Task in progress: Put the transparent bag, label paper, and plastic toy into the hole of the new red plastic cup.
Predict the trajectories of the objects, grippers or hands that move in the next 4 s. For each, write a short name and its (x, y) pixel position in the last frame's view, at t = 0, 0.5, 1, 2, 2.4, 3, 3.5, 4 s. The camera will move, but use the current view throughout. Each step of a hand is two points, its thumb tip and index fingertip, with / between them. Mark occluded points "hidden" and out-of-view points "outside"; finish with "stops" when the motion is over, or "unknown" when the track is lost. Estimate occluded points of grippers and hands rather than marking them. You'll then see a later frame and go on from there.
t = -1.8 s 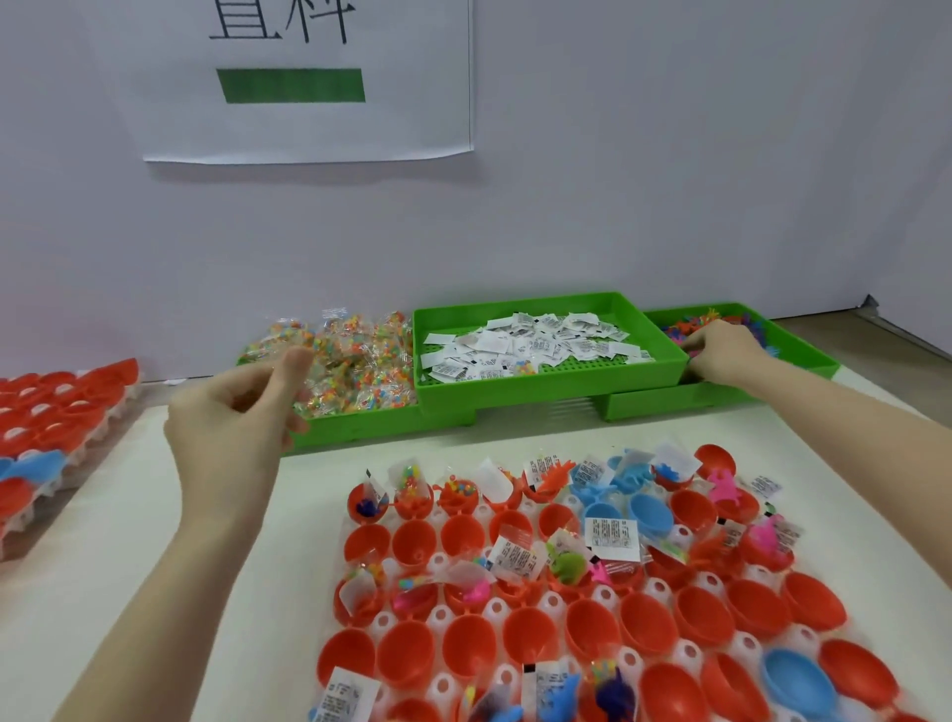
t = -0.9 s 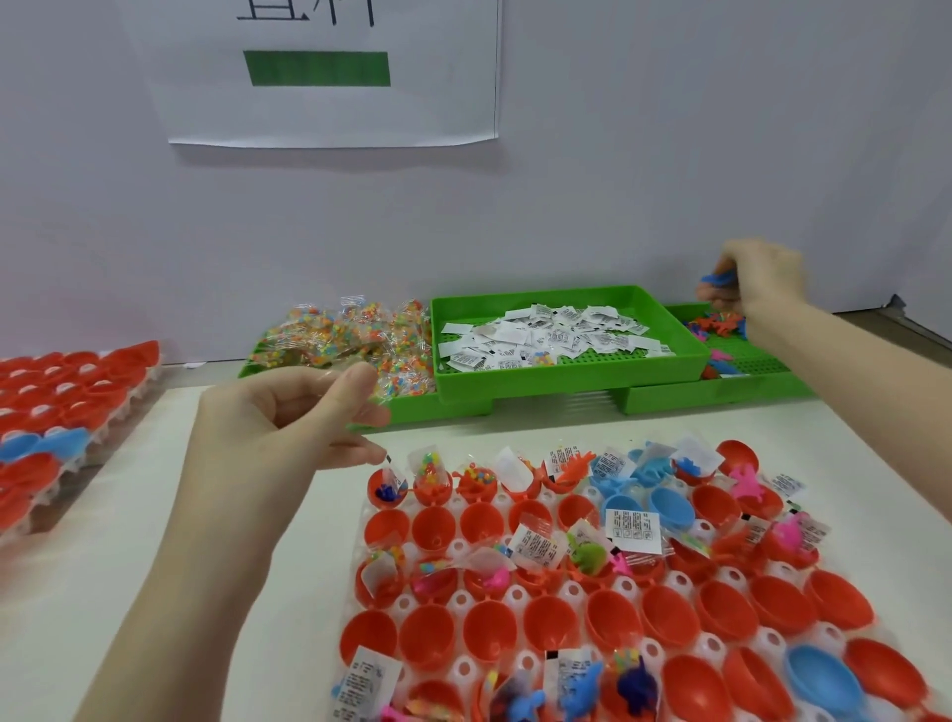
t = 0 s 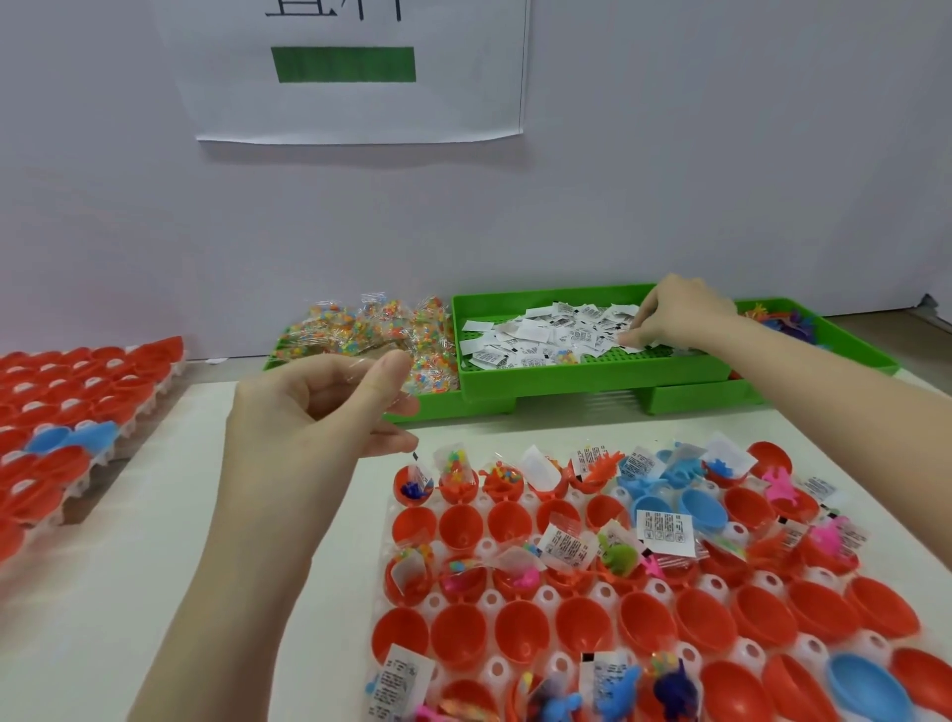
blue plastic toy: hidden hidden (663, 285) (696, 369) (830, 483) (886, 603) (672, 301) (658, 300)
white paper label: hidden (633, 339) (626, 309) (611, 410) (695, 492) (792, 540) (659, 487) (650, 504)
clear bag of colorful beads: (372, 357) (372, 364) (380, 374) (585, 453) (721, 584) (679, 566) (652, 554) (637, 559)
left hand: (407, 347)/(410, 361) (412, 341)/(415, 365) (422, 345)/(428, 369) (620, 369)/(630, 423) (730, 501)/(777, 599) (871, 585)/(868, 628) (658, 464)/(679, 532) (649, 481)/(640, 533)
right hand: (610, 340)/(629, 336) (626, 345)/(655, 329) (622, 300)/(634, 303) (650, 416)/(610, 417) (867, 494)/(719, 450) (950, 625)/(835, 523) (684, 284)/(653, 281) (656, 294)/(646, 276)

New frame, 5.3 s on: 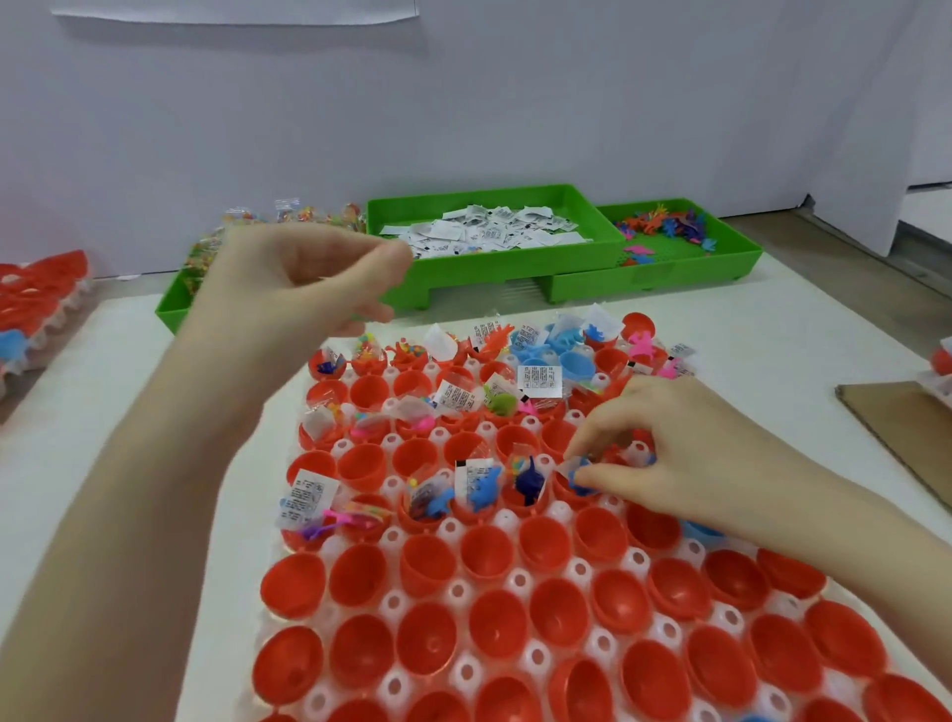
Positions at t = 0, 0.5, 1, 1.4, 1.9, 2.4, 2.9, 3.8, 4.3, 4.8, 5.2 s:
clear bag of colorful beads: hidden hidden hidden (260, 254) (257, 230) (248, 161) (367, 239) (559, 312) hidden hidden hidden
pink plastic toy: hidden hidden hidden hidden (619, 222) (605, 194) (585, 155) (721, 268) (637, 281) (613, 358) (659, 420)
white paper label: hidden hidden hidden hidden hidden (542, 241) (542, 168) (609, 311) (576, 311) (627, 377) (663, 435)
left hand: (413, 238)/(418, 242) (263, 216)/(251, 219) (291, 273)/(269, 295) (256, 236)/(245, 254) unknown

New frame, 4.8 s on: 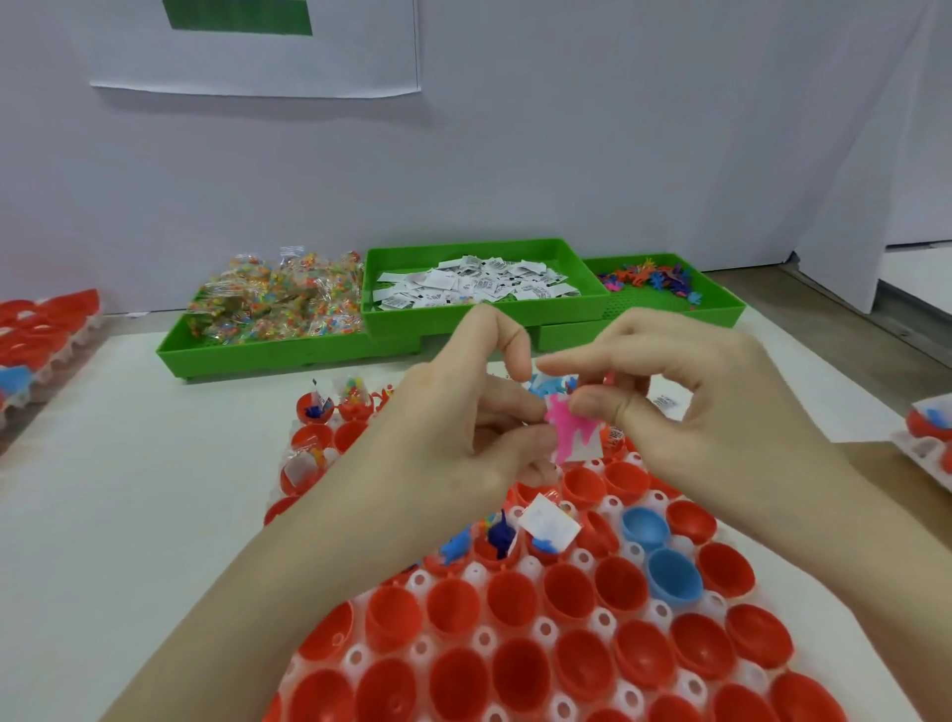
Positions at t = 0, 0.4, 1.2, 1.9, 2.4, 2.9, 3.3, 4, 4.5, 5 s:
pink plastic toy: (568, 424) (627, 478) (616, 504) (607, 526) stops
white paper label: (582, 442) (630, 493) (617, 503) (606, 511) stops
clear bag of colorful beads: hidden hidden hidden hidden hidden (251, 311) (246, 288) (275, 292) (281, 285) (304, 284)
white paper label: hidden hidden hidden hidden hidden hidden hidden hidden (532, 277) (550, 213)
left hand: (543, 426)/(521, 383) (572, 458)/(565, 440) (640, 573)/(580, 573) (482, 379)/(466, 400) (272, 313)/(258, 324) (237, 289)/(236, 300) (229, 262)/(228, 257) (261, 259)/(264, 262) (270, 257)/(273, 259) (297, 249)/(300, 250)
right hand: (556, 393)/(519, 373) (614, 453)/(622, 477) (595, 515)/(588, 523) (568, 501)/(546, 453) (607, 279)/(622, 269) (584, 294)/(581, 281) (599, 298)/(599, 293) (590, 223)/(581, 226) (515, 275)/(536, 275) (523, 217)/(537, 250)

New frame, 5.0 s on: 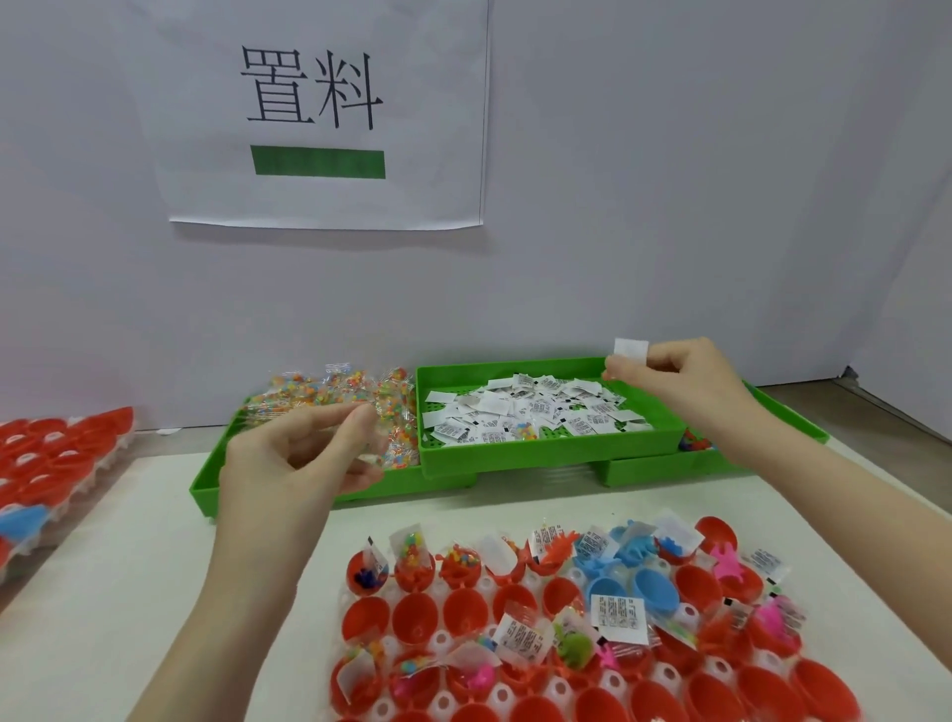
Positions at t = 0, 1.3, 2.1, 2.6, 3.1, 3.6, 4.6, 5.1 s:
clear bag of colorful beads: (378, 441) (741, 671) hidden hidden hidden hidden hidden hidden
white paper label: (631, 351) (801, 656) (841, 659) outside outside outside outside outside
left hand: (372, 401)/(377, 403) (813, 655)/(869, 694) (877, 713)/(865, 671) unknown
right hand: (600, 354)/(618, 390) (927, 602)/(879, 586) (927, 715)/(882, 648) outside (775, 716)/outside outside outside outside

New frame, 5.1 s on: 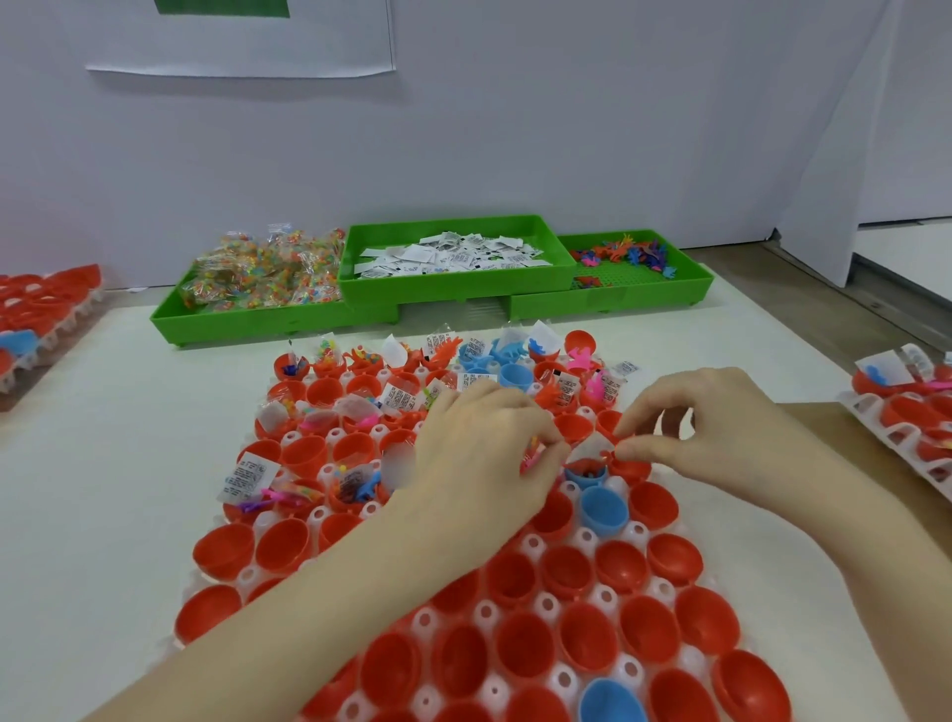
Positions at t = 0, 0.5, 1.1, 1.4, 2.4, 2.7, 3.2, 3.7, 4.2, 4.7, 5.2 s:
clear bag of colorful beads: hidden hidden hidden hidden hidden hidden hidden hidden (244, 296) (196, 274) (157, 243)
left hand: (573, 432)/(569, 435) (603, 425)/(594, 430) (605, 428)/(588, 437) (619, 474)/(585, 431) (611, 472)/(582, 429) (611, 471)/(585, 427) (441, 322)/(440, 302) (233, 290)/(228, 299) (244, 291)/(235, 300) (175, 236)/(188, 245) (124, 208)/(141, 223)
right hand: (601, 450)/(610, 450) (578, 439)/(596, 452) (602, 430)/(609, 436) (603, 435)/(611, 438) (593, 456)/(577, 446) (581, 459)/(591, 435) (676, 297)/(687, 290) (592, 263)/(579, 254) (591, 285)/(599, 267) (610, 227)/(613, 223) (496, 241)/(500, 264)

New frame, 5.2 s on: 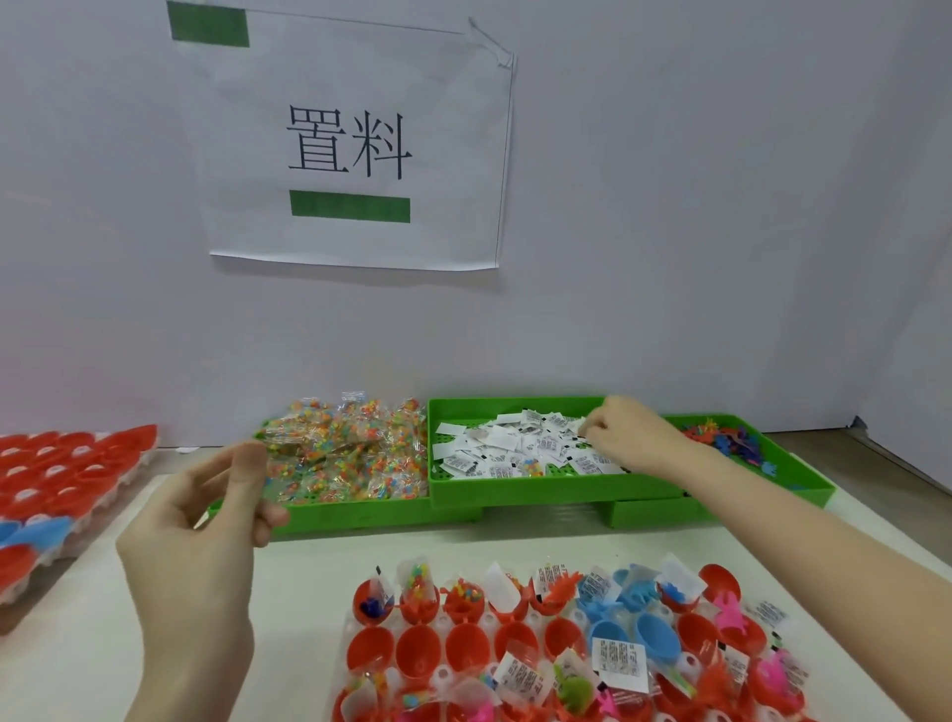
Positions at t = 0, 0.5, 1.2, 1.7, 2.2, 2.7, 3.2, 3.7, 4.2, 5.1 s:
clear bag of colorful beads: (268, 470) (325, 471) (365, 482) (406, 490) (657, 632) (746, 636) hidden hidden hidden hidden
red-orange plastic toy: hidden hidden hidden (641, 393) (782, 604) outside outside outside outside hidden
white paper label: hidden hidden (597, 428) (599, 412) (711, 670) (785, 633) (905, 717) outside outside outside
left hand: (246, 437)/(253, 443) (315, 439)/(314, 444) (359, 452)/(363, 452) (391, 475)/(410, 460) (718, 619)/(730, 596) (788, 620)/(778, 615) (891, 698)/(930, 666) outside/(819, 501) outside outside
right hand: (591, 432)/(593, 456) (567, 457)/(575, 463) (579, 401)/(594, 416) (595, 375)/(605, 400) (702, 621)/(669, 608) outside/(919, 648) outside/(929, 655) (921, 720)/(933, 697) outside outside

